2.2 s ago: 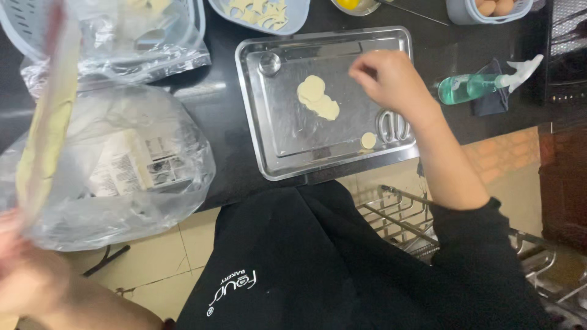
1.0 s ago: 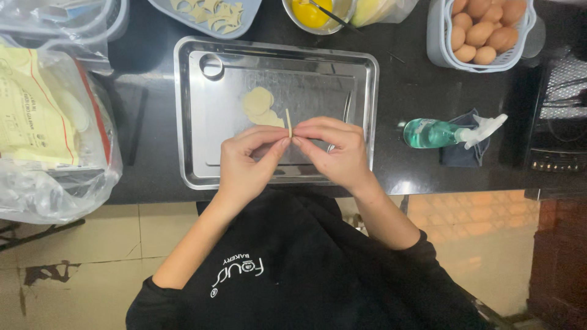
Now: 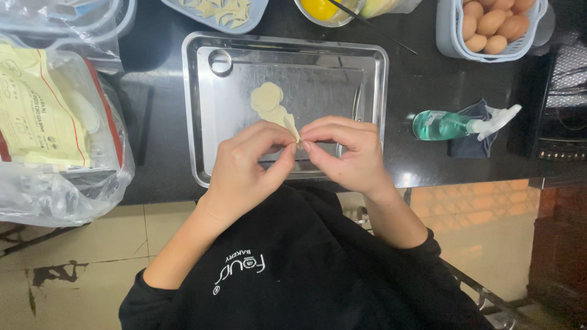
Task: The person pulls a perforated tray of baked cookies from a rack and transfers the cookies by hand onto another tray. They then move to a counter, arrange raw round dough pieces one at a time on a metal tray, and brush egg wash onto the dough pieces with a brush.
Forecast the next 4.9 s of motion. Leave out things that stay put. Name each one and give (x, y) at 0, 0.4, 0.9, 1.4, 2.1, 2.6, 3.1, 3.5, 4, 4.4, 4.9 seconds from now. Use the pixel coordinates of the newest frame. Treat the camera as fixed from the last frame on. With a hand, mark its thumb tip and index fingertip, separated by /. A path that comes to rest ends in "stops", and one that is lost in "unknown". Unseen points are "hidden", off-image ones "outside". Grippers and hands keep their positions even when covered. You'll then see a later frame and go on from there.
round dough piece: (292, 129) (295, 128) (297, 122) (297, 135) (294, 135) (302, 139) (305, 140) (344, 104) (319, 88) stops
left hand: (294, 151)/(289, 143) (285, 134)/(281, 133) (295, 140)/(293, 135) (298, 155)/(297, 149) (300, 158)/(295, 149) (300, 156)/(295, 149) (295, 147)/(289, 146) (277, 112)/(274, 116) (267, 114)/(269, 100) (253, 100)/(261, 103) (264, 100)/(269, 102)
right hand: (306, 142)/(303, 136) (324, 117)/(322, 115) (311, 144)/(311, 135) (313, 152)/(312, 141) (312, 152)/(308, 143) (316, 148)/(314, 141) (316, 139)/(315, 137) (360, 107)/(355, 104) (297, 118)/(298, 101) (273, 101)/(270, 93) (284, 109)/(285, 100)

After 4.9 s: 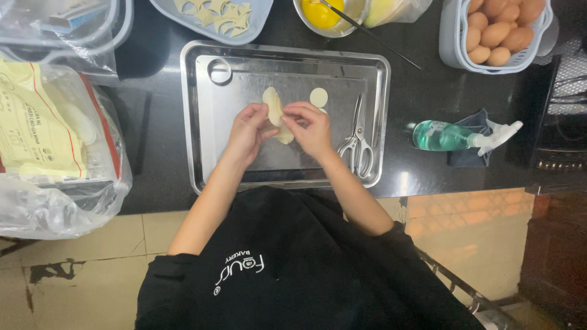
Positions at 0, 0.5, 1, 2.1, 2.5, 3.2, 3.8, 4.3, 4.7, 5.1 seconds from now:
pile of stuck-together dough rounds: (272, 108) (283, 121) (278, 125) (248, 114) (233, 113) stops
round dough piece: hidden hidden hidden hidden hidden (283, 126) (281, 116) (287, 93) stops
round dough piece: hidden hidden hidden hidden (264, 116) (275, 119) (271, 116) (262, 116) (278, 129) (295, 134)
left hand: (263, 107)/(268, 110) (280, 124)/(282, 110) (276, 135)/(280, 114) (252, 113)/(262, 111) (262, 119)/(267, 116) (262, 123)/(263, 114) (264, 118)/(267, 119) (256, 118)/(259, 120) (277, 134)/(277, 133) (293, 138)/(294, 137)
right hand: (283, 118)/(285, 109) (301, 130)/(305, 116) (310, 109)/(318, 96) (269, 131)/(278, 120) (273, 123)/(275, 112) (287, 115)/(281, 115) (290, 112)/(290, 108) (281, 107)/(286, 95) (283, 137)/(281, 128) (297, 143)/(296, 133)

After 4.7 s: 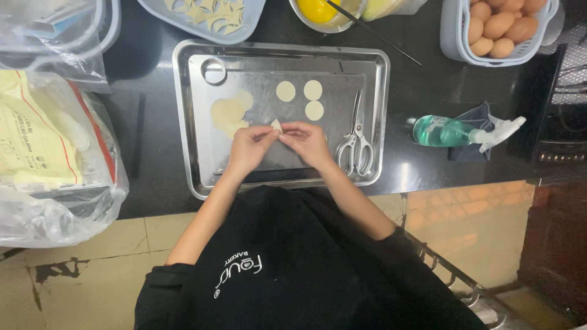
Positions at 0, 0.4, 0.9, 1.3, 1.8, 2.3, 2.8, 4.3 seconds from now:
pile of stuck-together dough rounds: (230, 113) (230, 113) (230, 113) (230, 113) (230, 113) (235, 108) (219, 125) (222, 113)
round dough piece: (276, 126) (294, 131) (313, 125) (307, 124) (310, 135) (287, 146) stops
left hand: (275, 132)/(276, 131) (292, 136)/(293, 135) (292, 130)/(292, 127) (302, 126)/(303, 128) (288, 124)/(286, 122) (249, 125)/(237, 100) (221, 122)/(219, 109) (232, 115)/(231, 106)
right hand: (281, 135)/(279, 126) (296, 140)/(294, 130) (320, 123)/(314, 123) (314, 122)/(313, 121) (317, 130)/(315, 127) (282, 133)/(285, 129) (232, 118)/(229, 111) (247, 130)/(246, 114)

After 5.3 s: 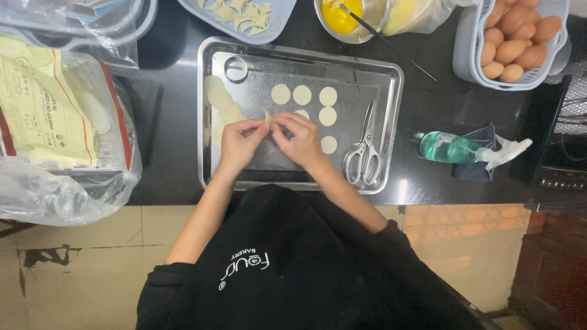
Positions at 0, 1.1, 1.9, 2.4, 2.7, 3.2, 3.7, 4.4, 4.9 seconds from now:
round dough piece: (267, 117) (265, 128) (278, 149) (282, 147) (271, 147) (278, 145) hidden hidden (278, 147)
round dough piece: hidden hidden (282, 152) (285, 145) (309, 127) (342, 100) (345, 104) stops
left hand: (266, 126)/(267, 122) (264, 133)/(268, 131) (274, 156)/(276, 153) (277, 150)/(275, 153) (272, 149)/(267, 150) (275, 144)/(275, 135) (291, 143)/(296, 126) (238, 134)/(232, 125) (226, 155)/(219, 151)
right hand: (274, 128)/(275, 119) (271, 140)/(273, 131) (290, 150)/(287, 148) (292, 143)/(290, 143) (318, 132)/(314, 131) (347, 101)/(351, 92) (386, 70)/(404, 63) (255, 133)/(255, 122) (322, 123)/(324, 118)

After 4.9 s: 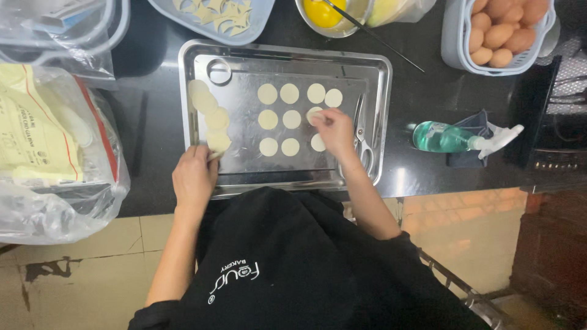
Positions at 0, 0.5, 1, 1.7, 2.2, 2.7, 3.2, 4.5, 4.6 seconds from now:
black-handled pastry brush: (372, 35) (372, 35) (372, 35) (372, 35) (394, 40) (426, 44) (375, 22) (310, 110) (314, 108)
round dough piece: (318, 116) (336, 119) stops
round dough piece: hidden (294, 136) (337, 141) stops
round dough piece: (215, 156) (284, 133) (260, 121) (247, 99) stops
left hand: (216, 158)/(209, 155) (281, 137)/(283, 135) (253, 120)/(251, 120) (239, 94)/(234, 92) (218, 142)/(217, 131) (238, 106)/(236, 98) (240, 106)/(236, 96) (237, 99)/(232, 100) (238, 99)/(232, 100)
right hand: (312, 119)/(314, 114) (299, 140)/(295, 135) (338, 144)/(340, 142) (371, 54)/(384, 44) (405, 40)/(401, 40) (423, 38)/(418, 41) (371, 13)/(369, 16) (303, 108)/(302, 107) (303, 106)/(302, 105)

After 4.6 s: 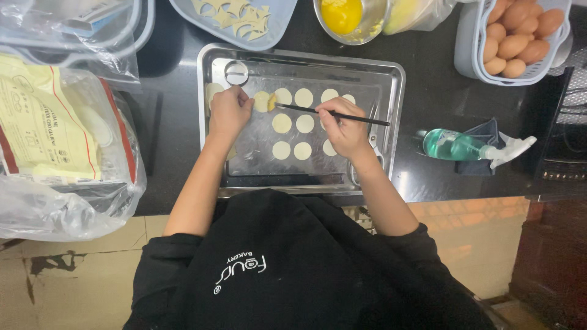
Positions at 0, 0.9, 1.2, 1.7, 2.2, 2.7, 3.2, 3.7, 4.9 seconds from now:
black-handled pastry brush: (328, 113) (335, 110) (358, 102) (344, 104) (427, 39) (417, 18) (347, 133) (332, 137) (347, 150)
left hand: (252, 101)/(245, 102) (270, 97)/(263, 97) (271, 97)/(263, 96) (271, 96)/(263, 96) (271, 96)/(264, 96) (268, 107)/(266, 105) (269, 124)/(260, 134) (269, 122)/(259, 130) (272, 150)/(262, 153)
right hand: (318, 111)/(317, 110) (329, 110)/(330, 109) (352, 96)/(351, 98) (336, 98)/(335, 101) (427, 32)/(420, 32) (414, 11)/(410, 11) (344, 132)/(342, 129) (327, 134)/(327, 132) (341, 147)/(338, 147)

